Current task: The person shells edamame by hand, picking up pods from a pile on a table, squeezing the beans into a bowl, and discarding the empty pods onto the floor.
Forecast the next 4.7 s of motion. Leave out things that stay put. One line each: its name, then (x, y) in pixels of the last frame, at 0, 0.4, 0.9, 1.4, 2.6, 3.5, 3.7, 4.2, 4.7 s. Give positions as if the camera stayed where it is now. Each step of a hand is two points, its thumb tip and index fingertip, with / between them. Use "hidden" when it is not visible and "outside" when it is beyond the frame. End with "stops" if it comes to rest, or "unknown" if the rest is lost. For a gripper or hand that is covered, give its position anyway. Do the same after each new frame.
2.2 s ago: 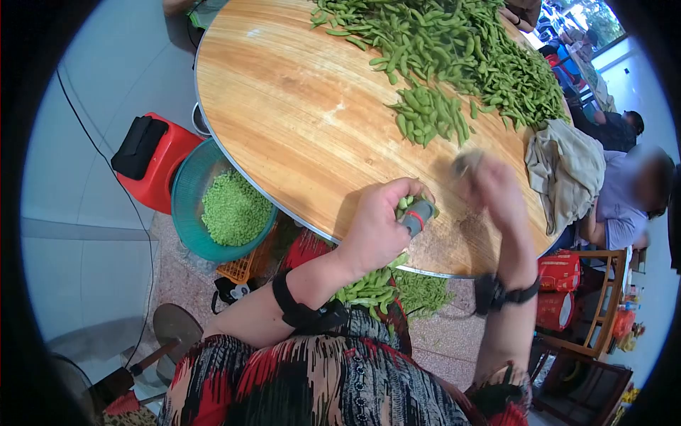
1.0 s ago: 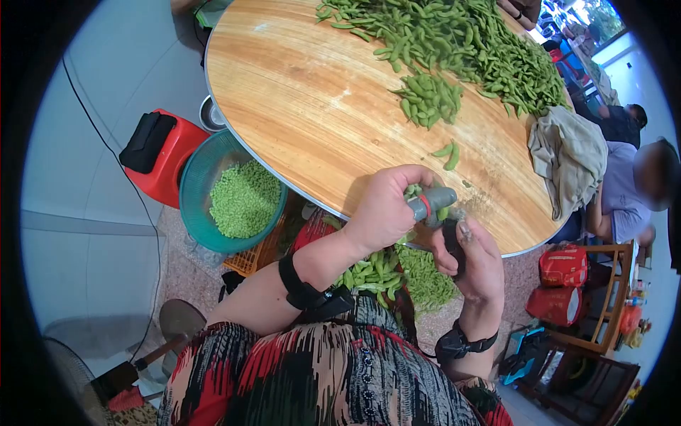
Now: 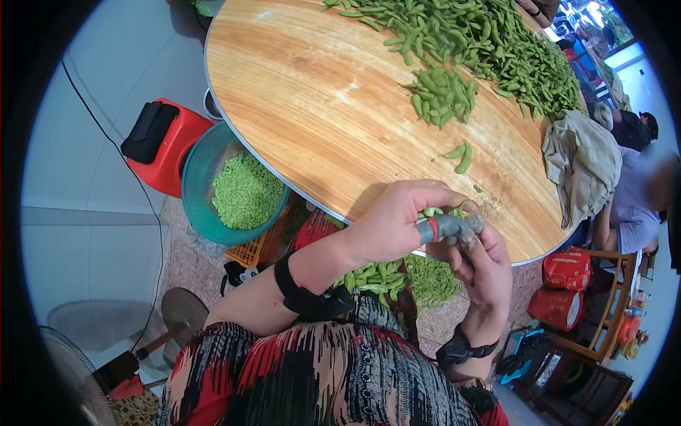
green edamame pod: (456, 214) (459, 221) (457, 236) hidden hidden hidden hidden hidden hidden
green edamame pod: (466, 159) (466, 159) (466, 159) (466, 159) (450, 203) (459, 202) (459, 191) (451, 193) (449, 201)
handful of shelled beans: (430, 213) (436, 223) (436, 231) (270, 173) hidden hidden hidden hidden hidden
small dark knife: (472, 234) (485, 215) (487, 224) (506, 214) (465, 233) (473, 209) (475, 204) (465, 205) (465, 201)
left hand: (457, 231)/(470, 203) (458, 231)/(478, 195) (460, 247)/(459, 228) (283, 171)/(288, 156) (466, 188)/(461, 192) (461, 171)/(469, 188) (462, 174)/(463, 183) (460, 178)/(458, 184) (460, 174)/(467, 175)
right hand: (471, 232)/(455, 226) (470, 212)/(473, 192) (479, 226)/(476, 214) (492, 213)/(489, 205) (476, 213)/(453, 224) (469, 212)/(443, 196) (457, 198)/(455, 200) (450, 197)/(457, 202) (447, 191)/(454, 201)

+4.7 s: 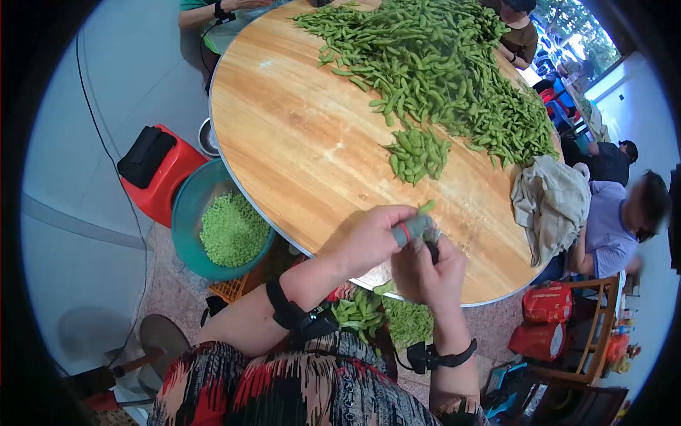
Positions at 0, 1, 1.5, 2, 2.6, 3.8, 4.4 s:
small dark knife: (432, 249) (430, 281) (429, 273) (433, 271) (438, 269) (451, 249) (449, 251)
left hand: (426, 227)/(433, 228) (423, 242)/(428, 243) (424, 230)/(426, 226) (429, 234)/(430, 223) (429, 231)/(426, 228) (425, 265)/(431, 225) (424, 276)/(444, 256)
right hand: (416, 241)/(422, 249) (429, 246)/(413, 249) (434, 254)/(419, 266) (437, 252)/(428, 259) (443, 253)/(427, 267) (444, 240)/(440, 240) (441, 253)/(438, 244)

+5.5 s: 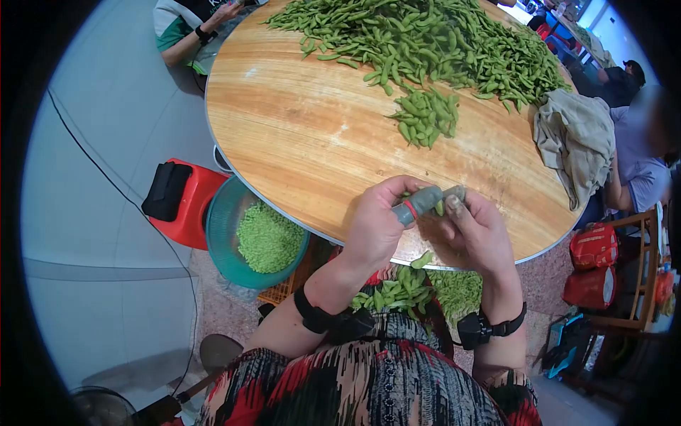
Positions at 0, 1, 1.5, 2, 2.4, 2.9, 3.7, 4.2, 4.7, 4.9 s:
green edamame pod: (438, 206) (437, 190) hidden hidden hidden hidden hidden hidden hidden hidden
handful of edamame pods: hidden (435, 120) (436, 124) (446, 165) stops
green edamame pod: hidden hidden hidden (440, 202) (442, 233) (442, 245) hidden hidden hidden hidden
small dark knife: hidden hidden hidden (466, 216) hidden hidden (478, 194) (485, 237) (492, 238) (491, 204)
left hand: (428, 200)/(433, 186) (435, 204)/(436, 193) (413, 190)/(423, 176) (437, 211)/(447, 205) (440, 224)/(451, 215) (431, 230)/(439, 232) (426, 220)/(441, 187) (448, 252)/(454, 215) (410, 199)/(409, 189) (435, 214)/(440, 203)
right hand: (447, 203)/(439, 211) (453, 202)/(443, 213) (437, 125)/(441, 116) (447, 215)/(443, 210) (457, 229)/(445, 224) (454, 240)/(442, 241) (470, 190)/(478, 187) (467, 239)/(463, 237) (471, 246)/(473, 236) (484, 202)/(490, 193)

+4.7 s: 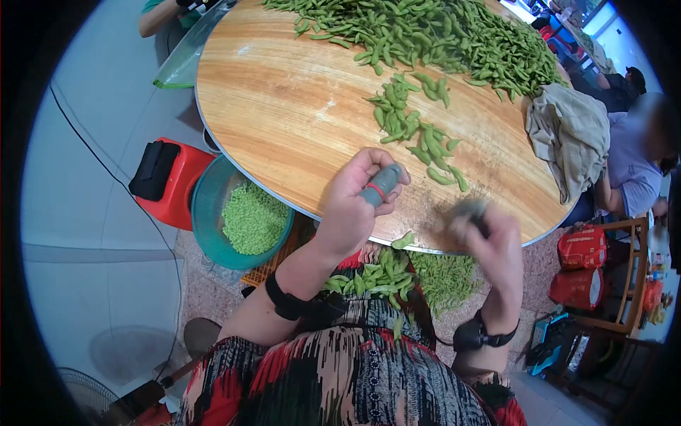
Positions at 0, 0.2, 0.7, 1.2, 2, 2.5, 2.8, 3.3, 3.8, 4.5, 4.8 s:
green edamame pod: (459, 178) (458, 169) (448, 197) (435, 194) (446, 155) (460, 164) (457, 160) hidden hidden hidden hidden
green edamame pod: hidden hidden hidden hidden hidden hidden hidden (444, 168) (439, 186) (433, 166) (429, 168)
small dark knife: (478, 220) (478, 188) (460, 223) (451, 233) hidden hidden hidden (500, 253) (462, 178) (449, 193) (444, 192)
left hand: (392, 174)/(391, 163) (418, 191)/(424, 180) (438, 194)/(443, 181) (436, 213)/(430, 203) (445, 178)/(453, 135) (460, 184)/(472, 149) (460, 179)/(464, 158) (399, 162)/(409, 153) (430, 206)/(440, 173) (420, 161)/(422, 156) (418, 163)/(421, 153)
right hand: (456, 228)/(458, 218) (471, 185)/(477, 177) (460, 196)/(448, 209) (450, 207)/(436, 214) (469, 156)/(458, 151) (460, 164)/(451, 148) (465, 155)/(460, 147) (487, 233)/(482, 210) (446, 175)/(442, 178) (450, 171)/(435, 186) (444, 170)/(431, 185)

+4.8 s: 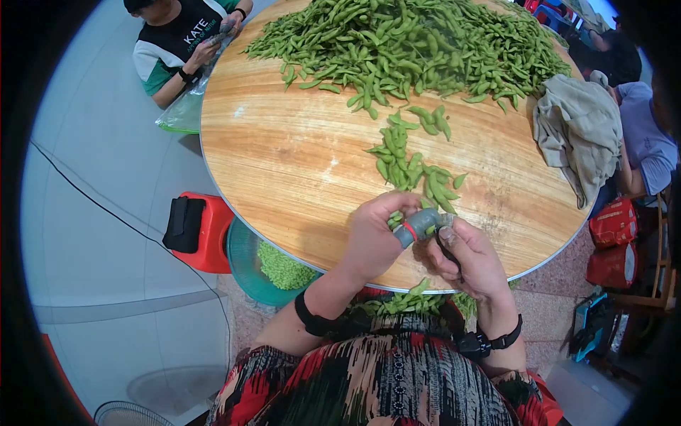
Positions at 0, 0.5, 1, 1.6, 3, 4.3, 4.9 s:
green edamame pod: (430, 229) (420, 217) (429, 237) (431, 260) hidden hidden hidden
green edamame pod: hidden hidden hidden hidden (449, 199) (429, 228) (421, 233)
small dark knife: (447, 249) (447, 234) (448, 219) (451, 236) (466, 198) hidden (449, 231)
left hand: (421, 221)/(423, 209) (427, 225)/(428, 214) (430, 252)/(417, 185) (430, 278)/(437, 213) (236, 241)/(227, 225) (433, 248)/(432, 238) (412, 244)/(423, 203)
right hand: (445, 227)/(434, 245) (432, 228)/(429, 241) (431, 218)/(428, 217) (432, 243)/(430, 228) (452, 196)/(458, 191) (446, 245)/(438, 251) (431, 233)/(429, 230)

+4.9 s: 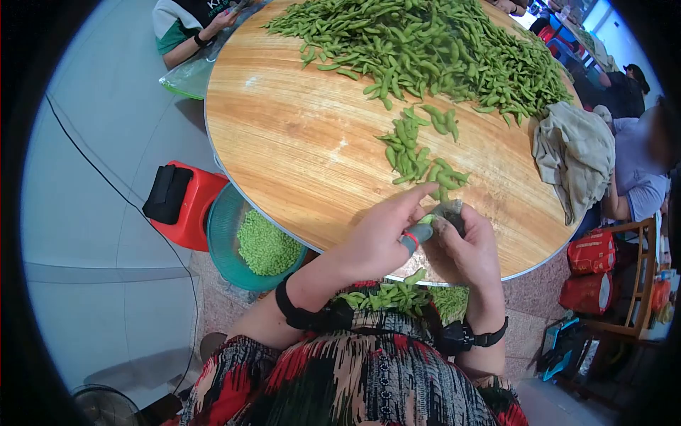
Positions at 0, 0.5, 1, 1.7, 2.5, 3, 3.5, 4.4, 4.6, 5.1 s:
green edamame pod: hidden hidden (434, 193) (425, 224) (423, 219) hidden hidden hidden hidden hidden
green edamame pod: hidden hidden hidden hidden (446, 200) (446, 200) (442, 227) (436, 218) (436, 214) (444, 238)
small dark knife: (454, 222) hidden hidden (442, 250) (458, 216) (466, 200) (459, 247) hidden hidden (466, 221)
left hand: (418, 229)/(433, 191) (421, 234)/(440, 218) (395, 198)/(397, 193) (421, 218)/(418, 209) (426, 230)/(428, 220) (437, 259)/(451, 234) (435, 218)/(443, 217) (444, 233)/(442, 220) (438, 230)/(443, 208) (439, 255)/(458, 226)
right hand: (437, 221)/(434, 219) (450, 216)/(445, 216) (437, 205)/(448, 197) (442, 229)/(432, 246) (438, 230)/(431, 238) (464, 201)/(466, 197) (465, 223)/(448, 230) (447, 230)/(440, 234) (450, 229)/(443, 230) (455, 226)/(455, 211)

